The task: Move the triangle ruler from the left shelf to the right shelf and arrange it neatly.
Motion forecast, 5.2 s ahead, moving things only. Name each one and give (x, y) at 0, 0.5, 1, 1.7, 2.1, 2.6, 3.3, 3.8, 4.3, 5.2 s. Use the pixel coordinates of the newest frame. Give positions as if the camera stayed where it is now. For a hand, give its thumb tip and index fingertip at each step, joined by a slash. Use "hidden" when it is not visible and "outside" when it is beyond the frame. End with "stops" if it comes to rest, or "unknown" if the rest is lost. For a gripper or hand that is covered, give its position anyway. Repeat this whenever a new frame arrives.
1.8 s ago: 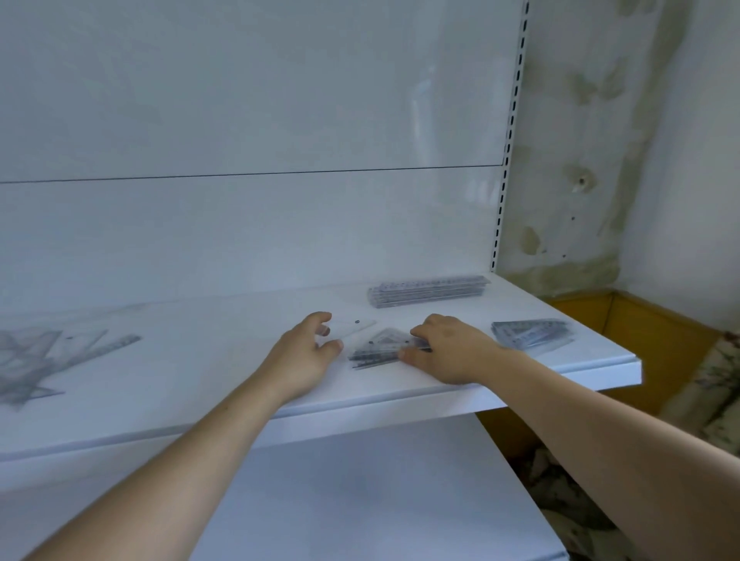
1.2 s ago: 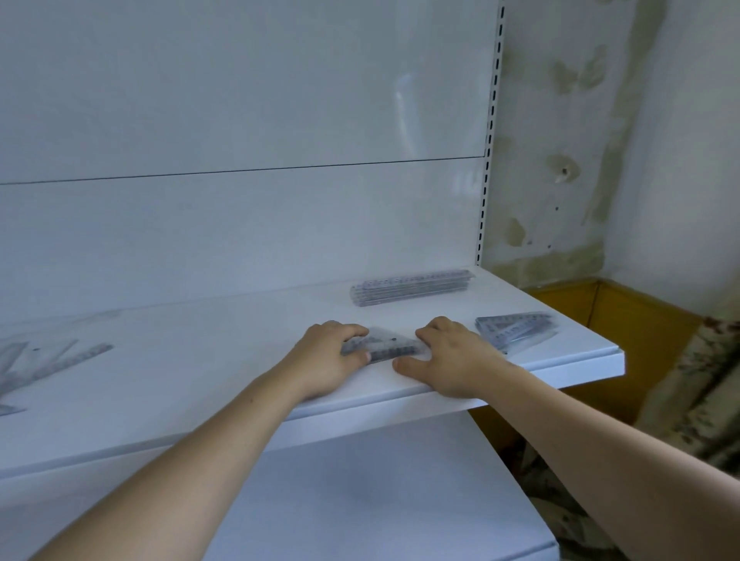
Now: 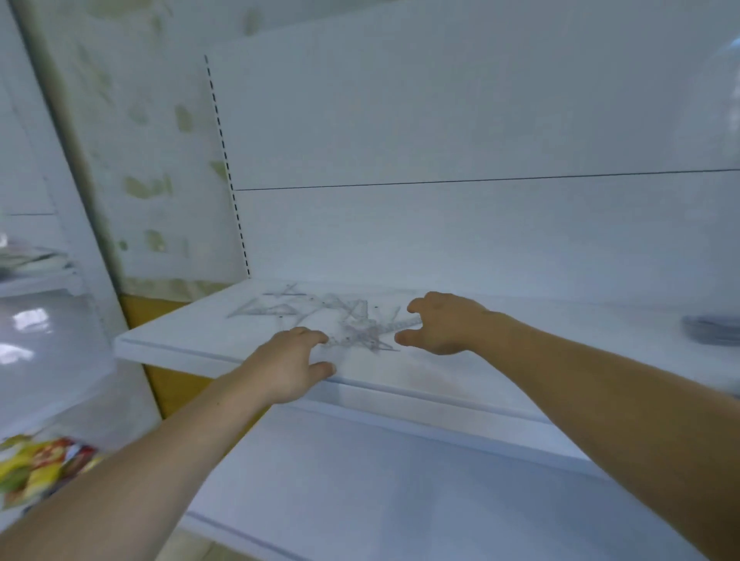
clear triangle ruler with black numbers: (281, 309) (281, 309) (287, 314) (289, 308) (283, 296) (277, 287) (297, 287) (562, 434) outside (675, 354)
clear isosceles triangle ruler: hidden (282, 286) (280, 289) (297, 282) (296, 281) (296, 266) (318, 286) (694, 541) outside outside
left hand: (336, 361)/(329, 332) (256, 331)/(251, 316) (265, 309)/(267, 303) (267, 306)/(257, 307) (257, 296)/(262, 290) (258, 286)/(265, 273) (268, 289)/(283, 265) (511, 433)/(529, 380) outside (687, 369)/(654, 338)
right hand: (391, 334)/(407, 304) (297, 307)/(314, 289) (278, 293)/(287, 283) (310, 291)/(315, 273) (309, 285)/(318, 268) (309, 276)/(319, 249) (339, 299)/(365, 266) outside outside outside

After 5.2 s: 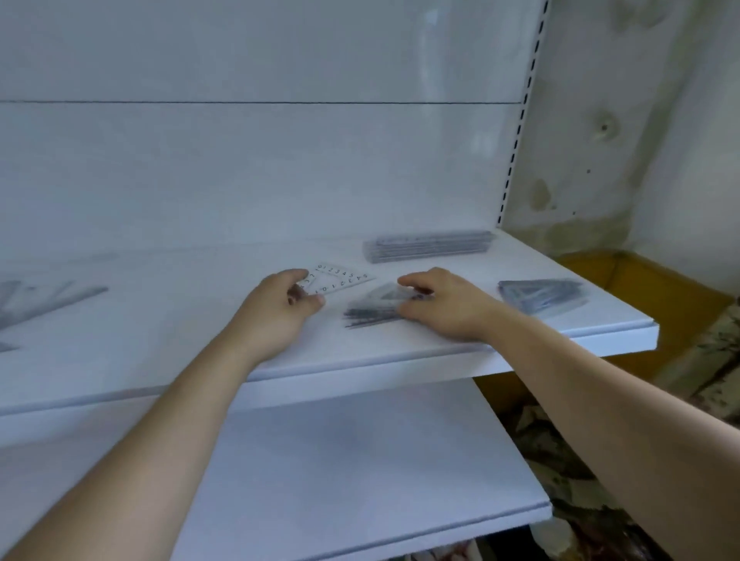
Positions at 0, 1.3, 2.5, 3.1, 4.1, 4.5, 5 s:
clear isosceles triangle ruler: outside outside outside outside outside outside (112, 391)
clear isosceles triangle ruler: hidden hidden outside outside outside outside (199, 456)
left hand: (322, 293)/(310, 268) (215, 356)/(207, 310) outside outside outside outside (91, 440)/(124, 324)
right hand: (396, 302)/(397, 272) (285, 306)/(310, 255) outside outside outside outside (169, 488)/(263, 382)

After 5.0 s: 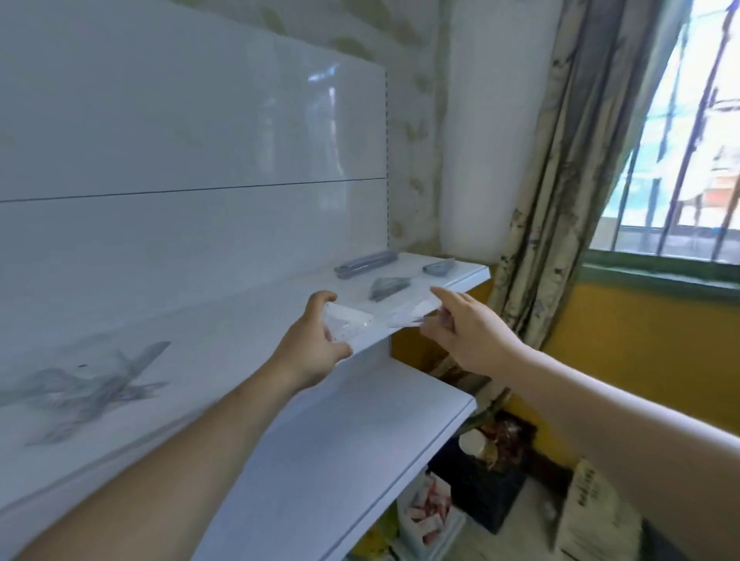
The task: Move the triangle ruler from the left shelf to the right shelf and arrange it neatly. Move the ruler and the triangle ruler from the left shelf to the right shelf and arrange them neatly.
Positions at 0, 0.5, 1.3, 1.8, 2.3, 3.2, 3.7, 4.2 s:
clear isosceles triangle ruler: (346, 322) (436, 295) (361, 272) (351, 270) (384, 280) hidden hidden hidden
clear isosceles triangle ruler: (414, 313) (503, 301) (391, 270) (380, 282) hidden hidden hidden hidden
clear straight ruler: (110, 389) (110, 389) (110, 389) (110, 389) (110, 389) (110, 389) (110, 389) outside
left hand: (352, 342)/(336, 291) (438, 308)/(423, 274) (366, 278)/(347, 260) (357, 276)/(343, 269) (389, 283)/(371, 274) (320, 317)/(294, 302) (91, 429)/(48, 418) outside
right hand: (419, 318)/(427, 277) (509, 307)/(511, 278) (394, 273)/(387, 255) (386, 283)/(374, 271) (403, 286)/(399, 283) (338, 288)/(326, 271) (153, 363)/(137, 339) (12, 398)/(2, 385)

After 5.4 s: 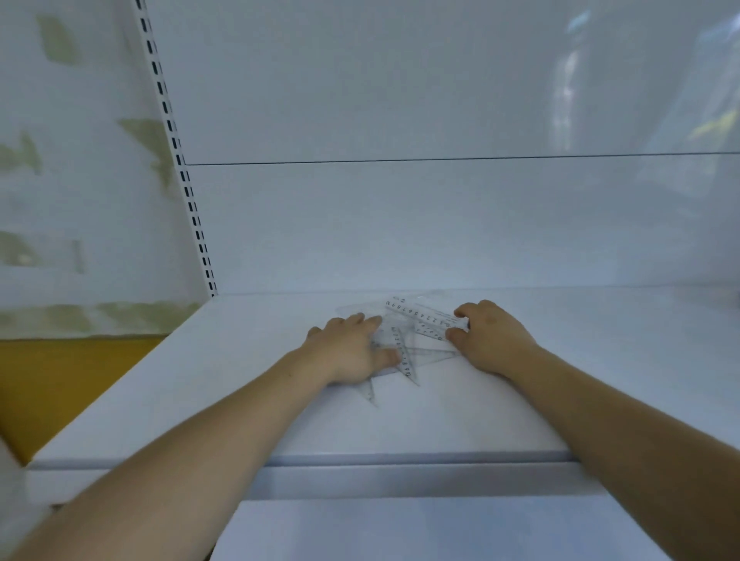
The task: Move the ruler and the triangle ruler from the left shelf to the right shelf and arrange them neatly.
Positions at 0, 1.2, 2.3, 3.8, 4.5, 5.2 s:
clear straight ruler: (430, 316) (500, 295) outside outside outside outside
long clear triangle ruler with black numbers: (399, 353) (423, 310) outside outside outside outside
left hand: (401, 349)/(379, 315) (418, 333)/(404, 278) outside outside outside outside
right hand: (447, 326)/(454, 308) (530, 320)/(539, 287) unknown

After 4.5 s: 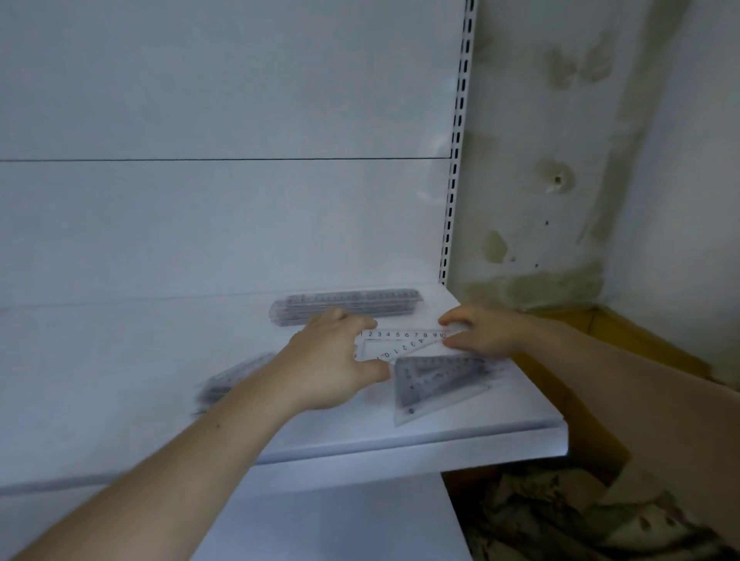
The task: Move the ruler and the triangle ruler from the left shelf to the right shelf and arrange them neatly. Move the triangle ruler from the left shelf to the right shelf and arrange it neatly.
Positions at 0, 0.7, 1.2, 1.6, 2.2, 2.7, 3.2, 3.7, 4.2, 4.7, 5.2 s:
long clear triangle ruler with black numbers: (395, 344) (444, 371) (449, 378) (435, 380) hidden hidden hidden hidden hidden hidden hidden
left hand: (394, 360)/(379, 311) (451, 399)/(433, 349) (453, 403)/(437, 352) (307, 364)/(296, 313) outside outside outside outside outside outside outside
right hand: (440, 336)/(437, 318) (451, 331)/(441, 321) (441, 335)/(434, 320) (344, 305)/(346, 277) outside outside outside outside outside outside outside

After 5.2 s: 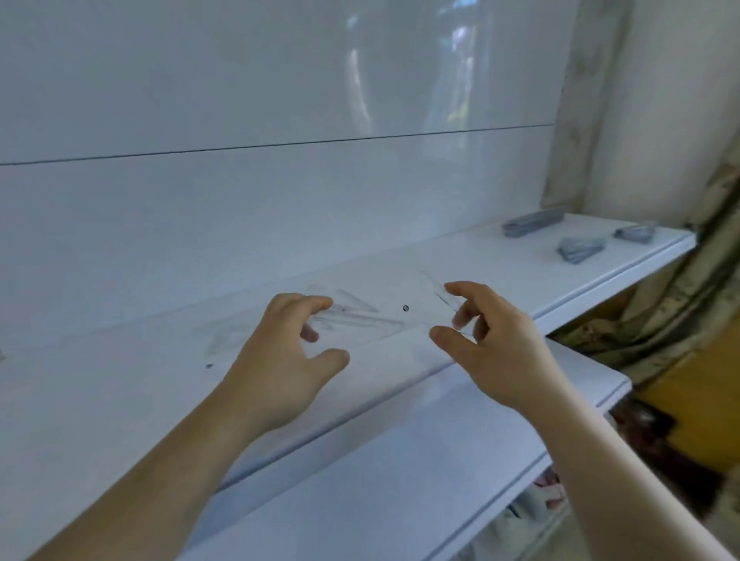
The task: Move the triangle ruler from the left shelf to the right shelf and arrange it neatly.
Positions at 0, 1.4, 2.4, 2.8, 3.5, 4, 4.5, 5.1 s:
long clear triangle ruler: (350, 327) (643, 231) (630, 220) (637, 229) (632, 233) hidden hidden hidden
long clear triangle ruler: (428, 301) (679, 220) (626, 235) (638, 232) hidden hidden hidden hidden
left hand: (347, 341)/(336, 291) (651, 235)/(628, 215) (641, 224)/(612, 206) (657, 230)/(627, 219) (652, 221)/(618, 203) (558, 255)/(521, 236) (422, 325)/(378, 318) (250, 356)/(204, 355)
right hand: (433, 327)/(441, 285) (690, 226)/(685, 207) (644, 235)/(618, 216) (647, 232)/(629, 215) (648, 223)/(619, 208) (560, 228)/(529, 212) (407, 288)/(378, 266) (250, 331)/(242, 312)

